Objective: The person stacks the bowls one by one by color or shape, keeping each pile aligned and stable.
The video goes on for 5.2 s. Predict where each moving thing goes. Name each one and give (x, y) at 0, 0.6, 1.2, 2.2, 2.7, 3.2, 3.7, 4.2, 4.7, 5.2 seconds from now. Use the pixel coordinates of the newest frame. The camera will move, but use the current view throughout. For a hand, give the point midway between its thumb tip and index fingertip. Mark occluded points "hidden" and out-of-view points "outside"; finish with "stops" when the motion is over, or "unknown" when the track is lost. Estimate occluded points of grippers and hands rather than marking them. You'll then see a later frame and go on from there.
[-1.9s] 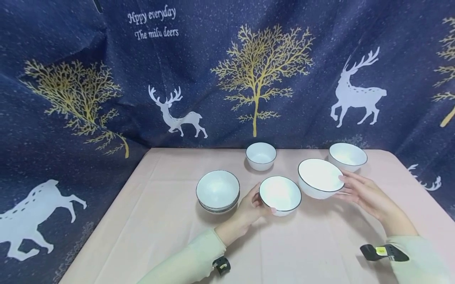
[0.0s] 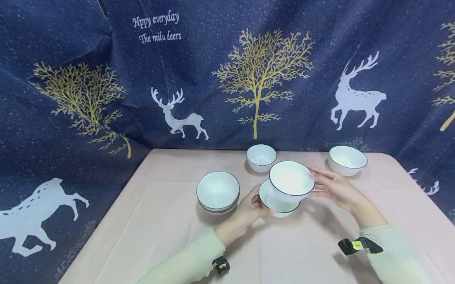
white bowl with dark rim: (291, 181) (287, 184) (281, 186) (279, 190) (278, 190) stops
right hand: (307, 172) (305, 172) (297, 173) (294, 177) (294, 178) (294, 179) (294, 181) stops

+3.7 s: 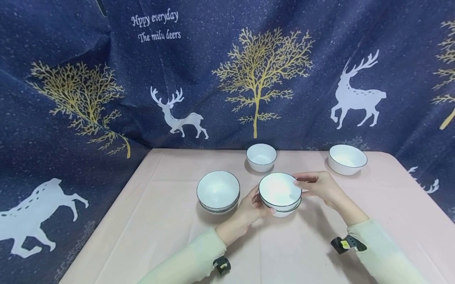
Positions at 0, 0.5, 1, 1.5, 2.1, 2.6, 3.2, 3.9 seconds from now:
right hand: (295, 180) (294, 183) (296, 183) (296, 183) (301, 179) (328, 161) (355, 147) (373, 147)

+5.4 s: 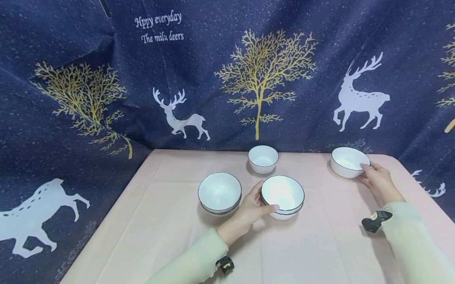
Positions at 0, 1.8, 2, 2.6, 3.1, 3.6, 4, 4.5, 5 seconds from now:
white bowl with dark rim: (350, 162) (346, 160) (345, 159) (344, 158) (337, 157) (327, 158) (319, 158) (311, 160) (306, 162)
right hand: (368, 163) (361, 159) (361, 159) (362, 158) (357, 158) (348, 158) (340, 159) (332, 158) (326, 157)

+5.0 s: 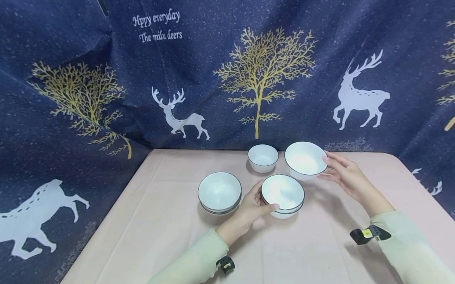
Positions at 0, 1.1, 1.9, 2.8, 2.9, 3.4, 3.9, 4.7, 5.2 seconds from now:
white bowl with dark rim: (306, 161) (290, 171) (283, 180) (282, 185) (282, 185) (281, 186) (281, 186) (283, 190) (283, 190)
right hand: (326, 156) (307, 162) (296, 167) (295, 170) (295, 170) (294, 171) (294, 172) (296, 176) (302, 170)

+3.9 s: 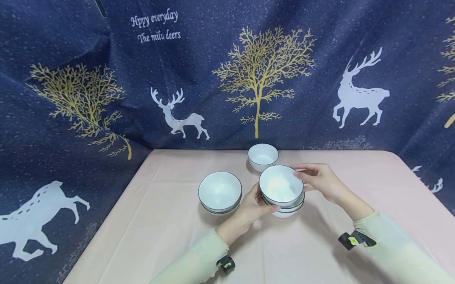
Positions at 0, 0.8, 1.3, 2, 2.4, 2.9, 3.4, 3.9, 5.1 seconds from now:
right hand: (294, 171) (296, 175) (302, 169) (299, 157) (299, 151) (287, 147) (281, 151) (277, 154) (273, 154)

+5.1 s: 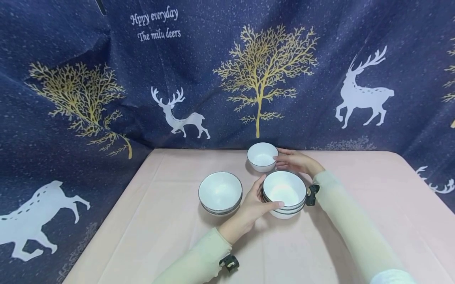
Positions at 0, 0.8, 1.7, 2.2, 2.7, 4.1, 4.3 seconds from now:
white bowl with dark rim: (262, 157) (262, 157) (266, 155) (272, 153) (279, 152) (287, 151) (288, 151)
right hand: (275, 154) (275, 153) (280, 150) (287, 148) (294, 146) (303, 145) (306, 145)

